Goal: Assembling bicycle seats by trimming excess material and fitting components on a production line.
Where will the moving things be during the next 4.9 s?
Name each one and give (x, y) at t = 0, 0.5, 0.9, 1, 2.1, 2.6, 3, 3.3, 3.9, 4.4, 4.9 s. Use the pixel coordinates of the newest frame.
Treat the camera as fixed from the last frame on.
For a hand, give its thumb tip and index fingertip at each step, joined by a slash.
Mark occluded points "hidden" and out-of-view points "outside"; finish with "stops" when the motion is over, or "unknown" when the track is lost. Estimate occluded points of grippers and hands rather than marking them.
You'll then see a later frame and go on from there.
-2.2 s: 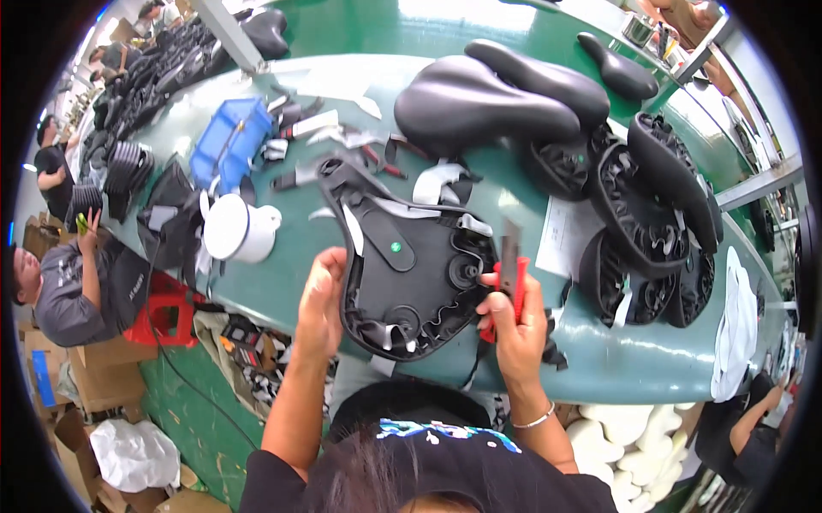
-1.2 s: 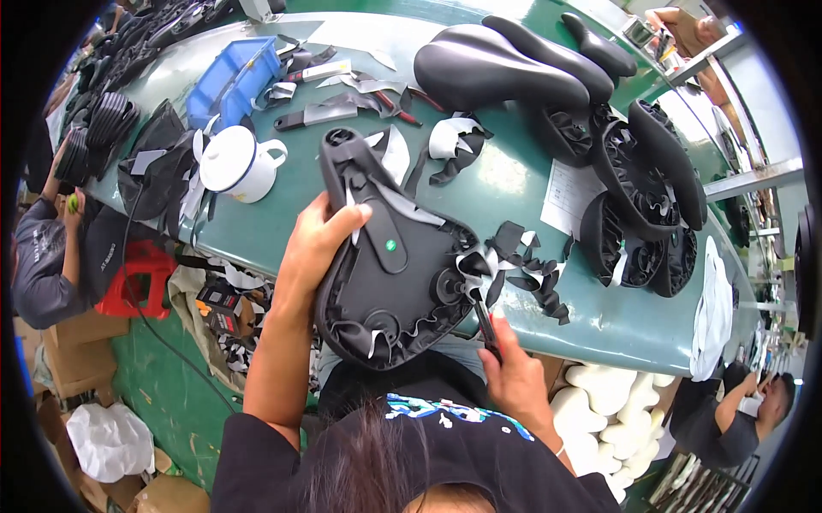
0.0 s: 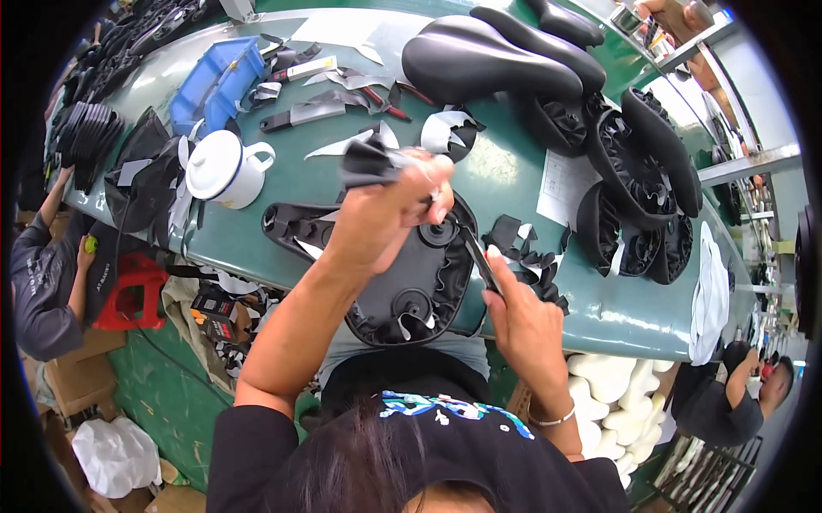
red utility knife: (484, 267) (486, 256) (495, 265) (495, 266) (484, 261) (488, 242) (490, 275) (510, 278) (481, 310) (512, 219) (591, 58)
black bicycle saddle: (392, 263) (392, 263) (387, 263) (386, 261) (383, 244) (378, 228) (395, 298) (395, 298) (397, 267) (392, 264) outside
left hand: (429, 171)/(439, 172) (403, 157)/(388, 149) (465, 220)/(455, 195) (465, 225)/(455, 204) (470, 186)/(461, 185) (417, 137)/(403, 145) (363, 146)/(371, 201) (304, 174)/(305, 185) (401, 310)/(334, 241) (374, 315)/(319, 245) (390, 73)/(373, 62)
right hand: (488, 301)/(493, 255) (490, 295)/(493, 247) (497, 293)/(502, 246) (500, 295)/(504, 250) (497, 287)/(497, 244) (511, 263)/(500, 223) (505, 304)/(483, 260) (517, 301)/(507, 256) (474, 329)/(491, 284) (513, 240)/(543, 200) (549, 62)/(560, 51)

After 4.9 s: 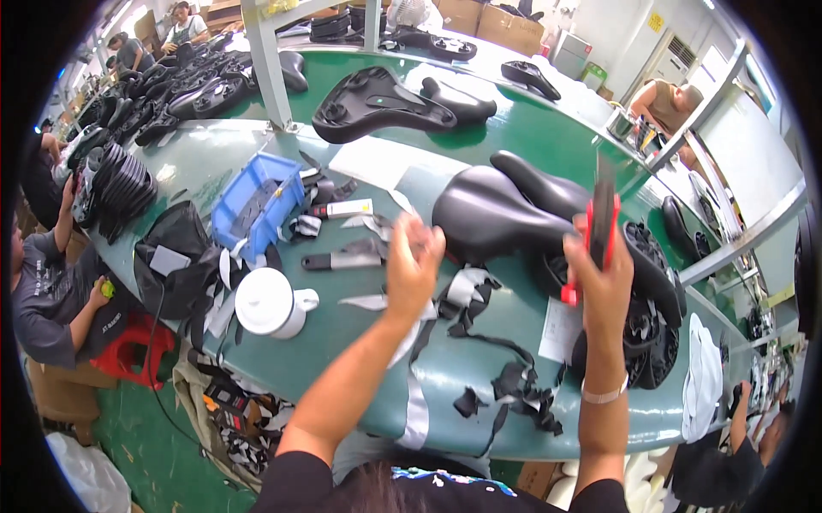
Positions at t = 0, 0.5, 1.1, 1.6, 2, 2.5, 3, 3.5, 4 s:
red utility knife: (598, 231) (467, 102) (455, 418) (510, 385) (497, 428) (545, 340) (511, 403) (504, 416) (518, 442)
black bicycle saddle: (460, 101) (448, 93) (437, 323) (430, 387) (429, 391) (414, 415) (428, 426) (428, 426) (422, 421)
black and white cover strip: hidden hidden hidden hidden hidden (496, 387) (472, 388) (418, 238) (394, 235)
left hand: (426, 237)/(409, 216) (453, 272)/(444, 256) (394, 240)/(433, 254) (433, 322)/(419, 302) (413, 328)/(407, 315) (354, 358)/(330, 333) (470, 383)/(450, 380) (429, 320)/(413, 296) (417, 353)/(400, 356)
right hand: (564, 240)/(573, 223) (454, 96)/(463, 95) (490, 406)/(470, 400) (516, 403)/(508, 376) (489, 450)/(501, 418) (518, 366)/(532, 336) (512, 416)/(513, 382) (506, 432)/(511, 399) (506, 450)/(523, 409)

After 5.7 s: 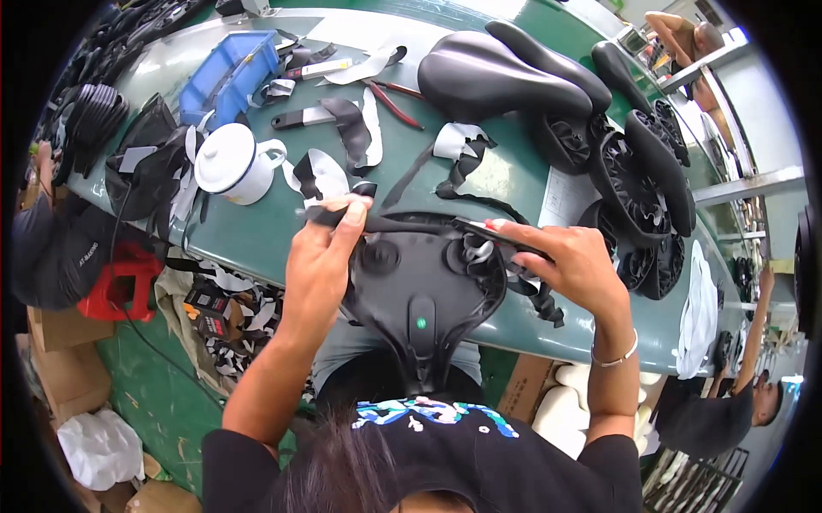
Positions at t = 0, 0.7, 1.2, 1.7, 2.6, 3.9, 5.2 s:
red utility knife: (507, 240) (518, 280) (484, 323) (584, 209) (565, 19) (512, 253) (518, 253)
black bicycle saddle: (424, 289) (421, 303) (413, 257) (413, 283) outside stops
black bicycle saddle: (619, 71) (619, 71) (619, 71) (619, 71) (599, 52) (389, 241) (398, 286)
left hand: (359, 192)/(370, 196) (398, 337)/(385, 299) (422, 319)/(390, 271) (380, 342)/(371, 284) (452, 148)/(445, 135) (367, 183)/(367, 183) (459, 246)/(437, 246)
right hand: (516, 264)/(497, 226) (524, 301)/(518, 254) (478, 352)/(503, 304) (592, 231)/(612, 206) (546, 5)/(554, 10) (514, 278)/(520, 229) (503, 279)/(518, 227)

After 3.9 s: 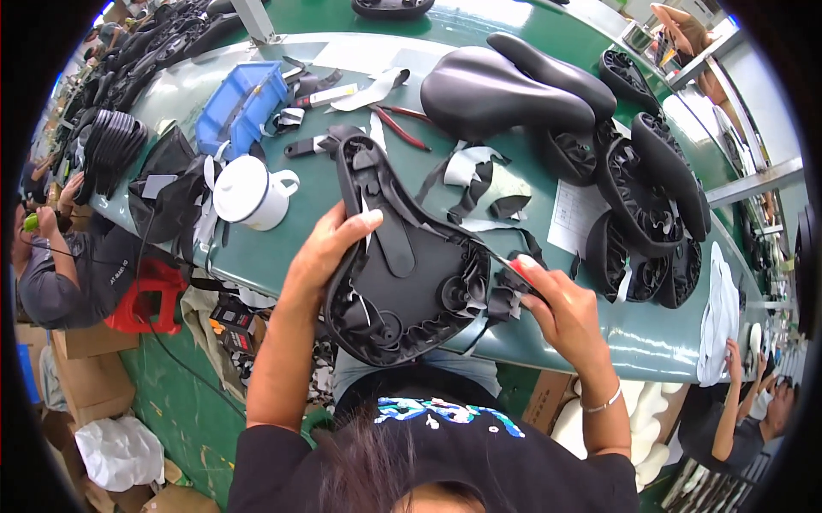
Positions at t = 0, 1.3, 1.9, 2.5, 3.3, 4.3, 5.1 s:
red utility knife: (520, 272) (524, 273) (506, 286) (508, 239) (528, 345) (586, 36) (557, 30)
black bicycle saddle: (401, 263) (410, 305) (410, 305) (410, 305) (410, 305) (410, 305) hidden
black bicycle saddle: (627, 74) (627, 74) (627, 74) (627, 74) (627, 74) (627, 74) outside
left hand: (377, 210)/(380, 208) (468, 267)/(447, 267) (458, 213)/(448, 217) (368, 214)/(409, 228) (465, 145)/(477, 157) (492, 225)/(483, 214) (427, 143)/(447, 165)
right hand: (524, 296)/(525, 249) (510, 298)/(523, 248) (513, 315)/(517, 273) (534, 256)/(507, 225) (530, 372)/(540, 334) (564, 28)/(570, 27) (536, 22)/(537, 30)

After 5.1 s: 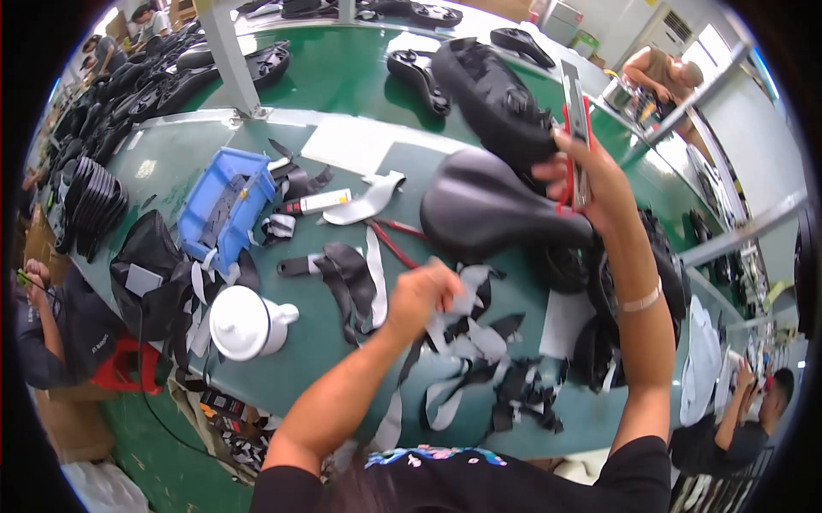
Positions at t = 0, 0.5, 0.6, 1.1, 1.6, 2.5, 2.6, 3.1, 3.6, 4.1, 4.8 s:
red utility knife: (575, 141) (534, 401) (531, 400) (505, 443) (565, 360) (504, 397) (500, 389) (514, 370) (511, 407) (502, 448) (591, 372)
black bicycle saddle: (497, 103) (442, 399) (454, 405) (433, 415) (434, 429) (434, 429) (428, 408) (434, 425) (434, 425) (434, 425) (421, 166)
left hand: (435, 270)/(453, 289) (423, 335)/(423, 312) (436, 337)/(433, 310) (396, 370)/(393, 345) (408, 399)/(382, 369) (490, 384)/(482, 368) (463, 349)/(453, 351) (372, 404)/(399, 412) (441, 392)/(427, 374) (247, 307)/(280, 344) (410, 263)/(399, 254)
right hand: (556, 134)/(552, 136) (521, 416)/(536, 382) (527, 413)/(534, 387) (496, 458)/(514, 425) (532, 386)/(545, 350) (506, 420)/(513, 387) (499, 418)/(507, 383) (518, 385)/(489, 367) (528, 423)/(512, 393) (496, 469)/(510, 436) (573, 374)/(586, 355)

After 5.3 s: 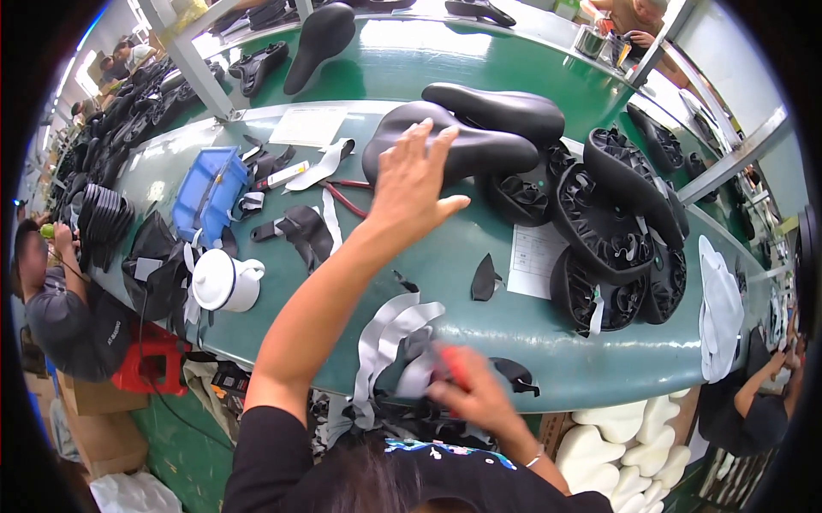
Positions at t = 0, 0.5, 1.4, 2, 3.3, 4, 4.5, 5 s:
red utility knife: (450, 366) (519, 335) (469, 394) (440, 318) (456, 310) (455, 327) (479, 414) (591, 204)
black bicycle saddle: (443, 144) (382, 246) (353, 353) (353, 359) (388, 379) (388, 379) (388, 379) (347, 155)
bunch of black and white cover scraps: (405, 349) (372, 386) hidden hidden hidden hidden hidden hidden
left hand: (461, 205)/(457, 141) (323, 224)/(342, 206) (321, 327)/(331, 303) (415, 328)/(404, 300) (300, 323)/(353, 339) (387, 314)/(397, 324) (150, 244)/(160, 253) (329, 206)/(343, 210)
right hand: (440, 393)/(445, 349) (507, 347)/(518, 320) (467, 400)/(477, 362) (435, 345)/(446, 294) (479, 316)/(443, 297) (475, 346)/(449, 313) (470, 429)/(489, 393) (541, 218)/(565, 203)

